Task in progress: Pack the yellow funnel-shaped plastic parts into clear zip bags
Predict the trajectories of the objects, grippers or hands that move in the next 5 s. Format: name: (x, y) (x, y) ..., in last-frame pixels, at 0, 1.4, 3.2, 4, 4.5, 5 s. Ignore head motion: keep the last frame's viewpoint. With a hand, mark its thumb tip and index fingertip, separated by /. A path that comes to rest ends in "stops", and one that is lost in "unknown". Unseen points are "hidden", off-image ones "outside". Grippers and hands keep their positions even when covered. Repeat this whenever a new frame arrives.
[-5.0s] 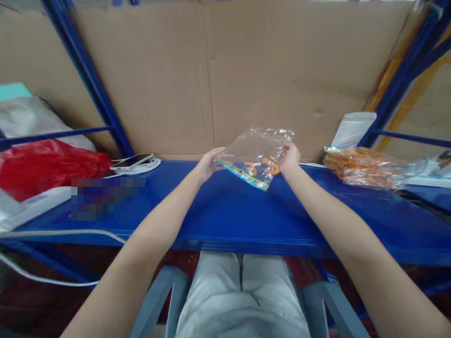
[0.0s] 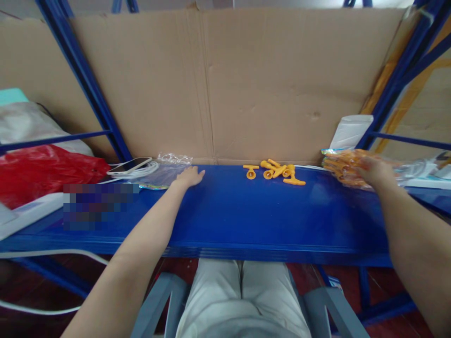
clear zip bag with colorful header: (350, 164) (303, 150) (248, 182) stops
bunch of yellow funnel-shaped parts: (349, 165) (305, 149) (250, 181) stops
left hand: (203, 170)/(197, 169) (197, 173)/(187, 173) (187, 176)/(181, 174) (189, 169)/(182, 170) (191, 169)/(184, 169) (203, 166)/(201, 166)
right hand: (356, 168)/(358, 159) (328, 132)/(320, 131) (251, 191)/(249, 193) stops

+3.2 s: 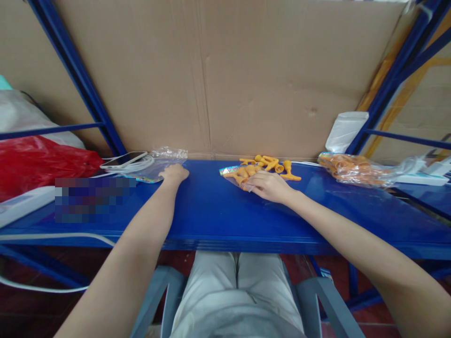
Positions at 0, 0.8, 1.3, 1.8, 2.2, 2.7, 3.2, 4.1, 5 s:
clear zip bag with colorful header: (245, 177) (245, 177) (245, 176) (245, 177) (245, 177) (242, 176) (232, 172) (239, 177) (241, 176)
bunch of yellow funnel-shaped parts: (246, 176) (246, 175) (246, 175) (246, 175) (245, 176) (243, 176) (232, 172) (238, 176) (240, 175)
left hand: (183, 171)/(178, 169) (186, 163)/(179, 165) (187, 163)/(180, 164) (199, 160)/(198, 161) (237, 172)/(240, 173) (227, 174)/(227, 170) (211, 170)/(209, 175) (217, 183)/(213, 186) (218, 184)/(213, 187)
right hand: (247, 186)/(245, 188) (247, 186)/(244, 187) (247, 186)/(244, 188) (247, 185)/(244, 187) (250, 186)/(242, 186) (250, 187)/(242, 188) (257, 176)/(251, 178) (266, 170)/(264, 176) (272, 169)/(271, 174)

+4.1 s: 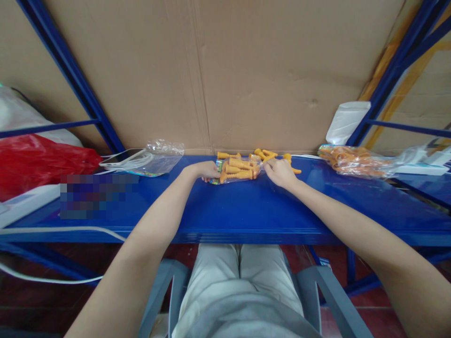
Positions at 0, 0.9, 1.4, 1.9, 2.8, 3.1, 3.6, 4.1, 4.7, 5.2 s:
clear zip bag with colorful header: (239, 171) (241, 170) (242, 171) (242, 171) (239, 171) (238, 172) (239, 169) (234, 155) (238, 148) (239, 146)
bunch of yellow funnel-shaped parts: (238, 170) (240, 169) (240, 170) (241, 170) (237, 170) (237, 171) (238, 169) (238, 155) (240, 152) (240, 150)
left hand: (217, 178)/(213, 180) (218, 179)/(213, 181) (218, 180)/(214, 182) (218, 180)/(214, 181) (215, 183)/(211, 184) (213, 184)/(211, 185) (221, 173)/(219, 177) (230, 146)/(230, 149) (223, 149)/(223, 147) (219, 137)/(218, 140)
right hand: (266, 163)/(264, 170) (272, 162)/(270, 168) (268, 166)/(269, 169) (271, 166)/(272, 168) (257, 156)/(258, 155) (255, 152)/(253, 151) (252, 149)/(256, 140) (232, 160)/(232, 155) (240, 132)/(240, 134) (247, 123)/(248, 127)

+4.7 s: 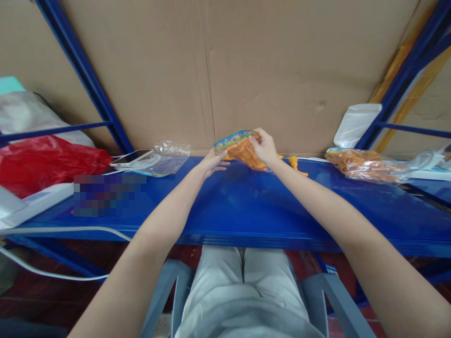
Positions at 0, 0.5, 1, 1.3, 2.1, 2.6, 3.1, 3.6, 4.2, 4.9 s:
clear zip bag with colorful header: (244, 150) (244, 148) (253, 138) (253, 138) (248, 133) (255, 121) (263, 91) (268, 130) (248, 160) (254, 168)
bunch of yellow funnel-shaped parts: (247, 154) (247, 152) (255, 151) (251, 150) (247, 154) (254, 161) stops
left hand: (229, 151)/(229, 149) (225, 139)/(224, 142) (234, 121)/(236, 122) (239, 115)/(238, 116) (243, 140)/(227, 125) (249, 161)/(242, 138) (250, 171)/(243, 155) (258, 171)/(251, 158) (221, 144)/(232, 151) (237, 168)/(239, 156)
right hand: (247, 134)/(246, 137) (253, 126)/(255, 129) (269, 114)/(269, 118) (268, 110)/(268, 117) (269, 107)/(263, 115) (273, 102)/(265, 106) (288, 81)/(281, 90) (299, 117)/(291, 124) (264, 163)/(260, 154) (268, 162)/(272, 156)

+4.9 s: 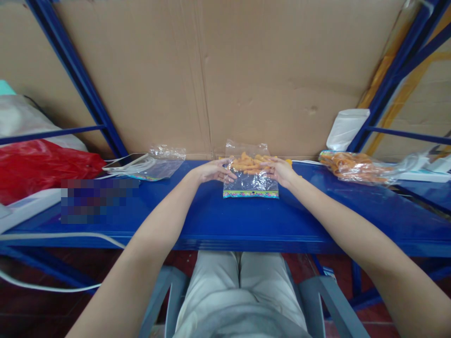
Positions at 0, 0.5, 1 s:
left hand: (232, 171)/(235, 160) (226, 159)/(232, 160) (233, 154)/(236, 160)
right hand: (263, 165)/(267, 159) (267, 161)/(264, 164) (272, 152)/(270, 158)

